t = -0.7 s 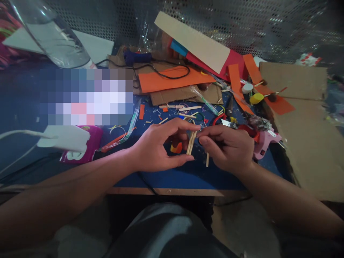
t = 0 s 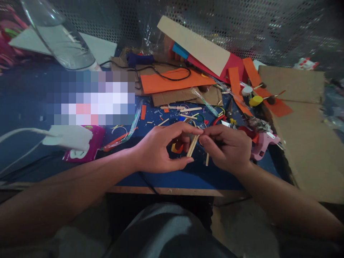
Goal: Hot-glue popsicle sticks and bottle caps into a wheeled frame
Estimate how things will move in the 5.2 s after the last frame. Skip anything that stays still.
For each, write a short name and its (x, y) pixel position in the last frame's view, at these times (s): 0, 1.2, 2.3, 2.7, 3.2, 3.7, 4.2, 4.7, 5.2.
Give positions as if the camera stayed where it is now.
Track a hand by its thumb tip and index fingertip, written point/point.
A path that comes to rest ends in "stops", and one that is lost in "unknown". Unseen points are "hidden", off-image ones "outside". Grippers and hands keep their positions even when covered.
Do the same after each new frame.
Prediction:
bundle of wooden popsicle sticks: (192, 145) (193, 138) (192, 136) (185, 123) (181, 121) (190, 138) (191, 142) stops
single wooden popsicle stick: (207, 159) (207, 150) (196, 141) (198, 129) (196, 124) (198, 138) (195, 143) stops
left hand: (191, 160)/(202, 136) (197, 164)/(205, 126) (196, 159)/(200, 124) (192, 140)/(188, 109) (183, 134)/(185, 110) (190, 150)/(197, 126) (192, 155)/(198, 133) stops
right hand: (199, 136)/(200, 141) (205, 138)/(212, 134) (191, 146)/(194, 141) (202, 131)/(197, 129) (201, 124)/(195, 126) (196, 133)/(197, 117) (192, 144)/(192, 120) (192, 140)/(190, 122) (192, 147)/(195, 120)

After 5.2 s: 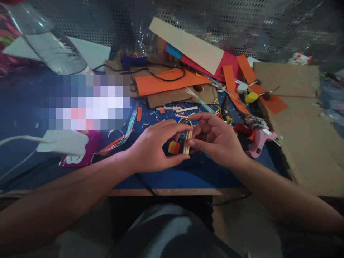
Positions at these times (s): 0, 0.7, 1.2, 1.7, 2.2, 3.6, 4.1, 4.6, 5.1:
bundle of wooden popsicle sticks: (187, 143) (187, 144) (186, 144) (186, 144) (185, 140) (184, 139) (182, 135) (181, 138) (180, 137)
single wooden popsicle stick: (190, 143) (189, 144) (189, 144) (189, 144) (188, 140) (186, 139) (185, 135) (183, 138) (183, 137)
pink hot glue gun: (261, 135) (261, 135) (261, 135) (261, 135) (261, 135) (290, 111) (227, 107) (226, 110) (233, 121)
left hand: (189, 156)/(194, 132) (188, 156)/(193, 133) (187, 155)/(193, 133) (190, 156)/(192, 132) (188, 152)/(189, 127) (185, 150)/(185, 129) (184, 146)/(185, 119) (181, 146)/(183, 127) (183, 148)/(180, 129)
right hand: (186, 148)/(189, 120) (185, 150)/(190, 121) (187, 144)/(191, 120) (187, 143)/(193, 120) (199, 122)/(197, 109) (273, 115)/(260, 124) (208, 111)/(206, 121) (208, 113)/(204, 121) (218, 118)/(211, 126)

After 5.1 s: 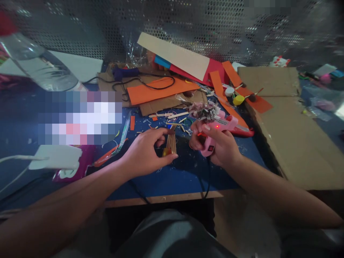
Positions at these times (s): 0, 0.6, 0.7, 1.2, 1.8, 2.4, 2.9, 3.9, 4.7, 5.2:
bundle of wooden popsicle sticks: (173, 144) (177, 153) (179, 164) (177, 165) (171, 155) (171, 154) (174, 154) (174, 151) (169, 149) (169, 136)
single wooden popsicle stick: (175, 144) (179, 153) (181, 165) (179, 165) (173, 155) (173, 155) (176, 155) (176, 151) (171, 149) (168, 156)
pink hot glue gun: (216, 128) (215, 129) (216, 129) (217, 128) (215, 129) (206, 130) (198, 130) (202, 128) (219, 125) (221, 130)
stick frame with bottle cap wheels: (168, 142) (168, 142) (168, 142) (157, 128) (154, 128) (158, 134) (159, 134) (160, 125) stops
left hand: (175, 155)/(172, 135) (177, 164)/(179, 142) (179, 175)/(184, 153) (175, 174)/(183, 156) (170, 163)/(173, 147) (170, 161)/(177, 145) (175, 165)/(178, 145) (174, 162)/(176, 143) (171, 159)/(171, 140) (176, 148)/(169, 121)
right hand: (202, 126)/(200, 132) (196, 131)/(199, 136) (198, 129)/(200, 135) (199, 129)/(201, 135) (198, 128)/(200, 134) (190, 130)/(192, 129) (185, 131)/(185, 135) (188, 129)/(188, 132) (201, 126)/(204, 130) (211, 132)/(206, 136)

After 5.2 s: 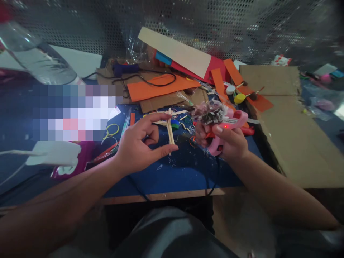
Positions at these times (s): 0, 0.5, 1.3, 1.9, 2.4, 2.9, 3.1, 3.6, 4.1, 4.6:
bundle of wooden popsicle sticks: (170, 133) (161, 125) (162, 129) (161, 129) (161, 129) (161, 130) (161, 130) (162, 131) (164, 133) (165, 136)
pink hot glue gun: (225, 125) (215, 136) (214, 139) (214, 139) (215, 138) stops
left hand: (176, 145)/(170, 118) (174, 145)/(159, 104) (174, 149)/(160, 108) (175, 152)/(161, 109) (175, 152)/(160, 108) (173, 154)/(159, 108) (173, 155)/(158, 107) (174, 155)/(159, 108) (175, 160)/(162, 111) (177, 163)/(166, 112)
right hand: (213, 128)/(207, 133) (204, 153)/(192, 141) (198, 155)/(186, 144) (197, 156)/(183, 145) (199, 156)/(183, 144) (202, 154)/(188, 142) (202, 158)/(186, 144) (200, 157)/(184, 144) (201, 156)/(185, 143) (202, 156)/(186, 145)

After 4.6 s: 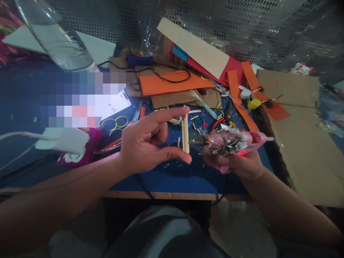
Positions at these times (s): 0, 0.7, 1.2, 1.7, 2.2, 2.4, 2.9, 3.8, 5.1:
bundle of wooden popsicle sticks: (185, 134) (186, 137) (188, 139) (189, 141) (190, 142) (190, 144) (191, 146) (192, 148) (180, 123)
pink hot glue gun: (236, 143) (237, 143) (238, 142) (238, 141) (239, 141) (239, 140) (240, 139) (241, 138) (239, 129)
left hand: (194, 164)/(191, 107) (193, 166)/(193, 110) (193, 169)/(194, 112) (195, 170)/(200, 116) (196, 172)/(203, 119) (198, 171)/(204, 117) (200, 174)/(213, 119) (198, 170)/(211, 124) (190, 151)/(182, 95)
right hand: (217, 159)/(199, 145) (217, 159)/(200, 145) (218, 158)/(202, 144) (219, 158)/(203, 147) (220, 157)/(211, 151) (219, 156)/(211, 149) (221, 154)/(213, 150) (221, 152)/(211, 143) (231, 133)/(214, 135)

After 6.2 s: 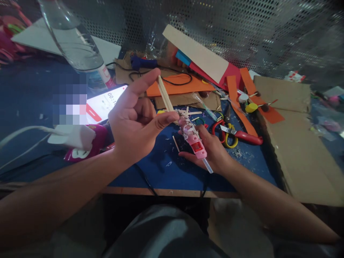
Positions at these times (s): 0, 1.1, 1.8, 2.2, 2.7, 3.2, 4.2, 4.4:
bundle of wooden popsicle sticks: (165, 94) (167, 97) (198, 139) (198, 139) (197, 140) (197, 140) (194, 136) (194, 134)
single wooden popsicle stick: (176, 144) (182, 141) (202, 139) (200, 140) (200, 140) (200, 140) (198, 136) (197, 135)
pink hot glue gun: (192, 138) (214, 134) (266, 146) (262, 147) (260, 150) (260, 151) (263, 144) (264, 137)
left hand: (183, 121)/(163, 74) (183, 125)/(165, 74) (201, 161)/(208, 119) (203, 161)/(211, 120) (201, 162)/(211, 121) (203, 161)/(209, 125) (198, 154)/(201, 119) (199, 155)/(201, 117)
right hand: (179, 153)/(187, 135) (184, 152)/(183, 129) (197, 146)/(188, 127) (201, 152)/(190, 129) (197, 155)/(195, 126) (200, 155)/(202, 135) (208, 147)/(222, 141) (216, 135)/(230, 135)

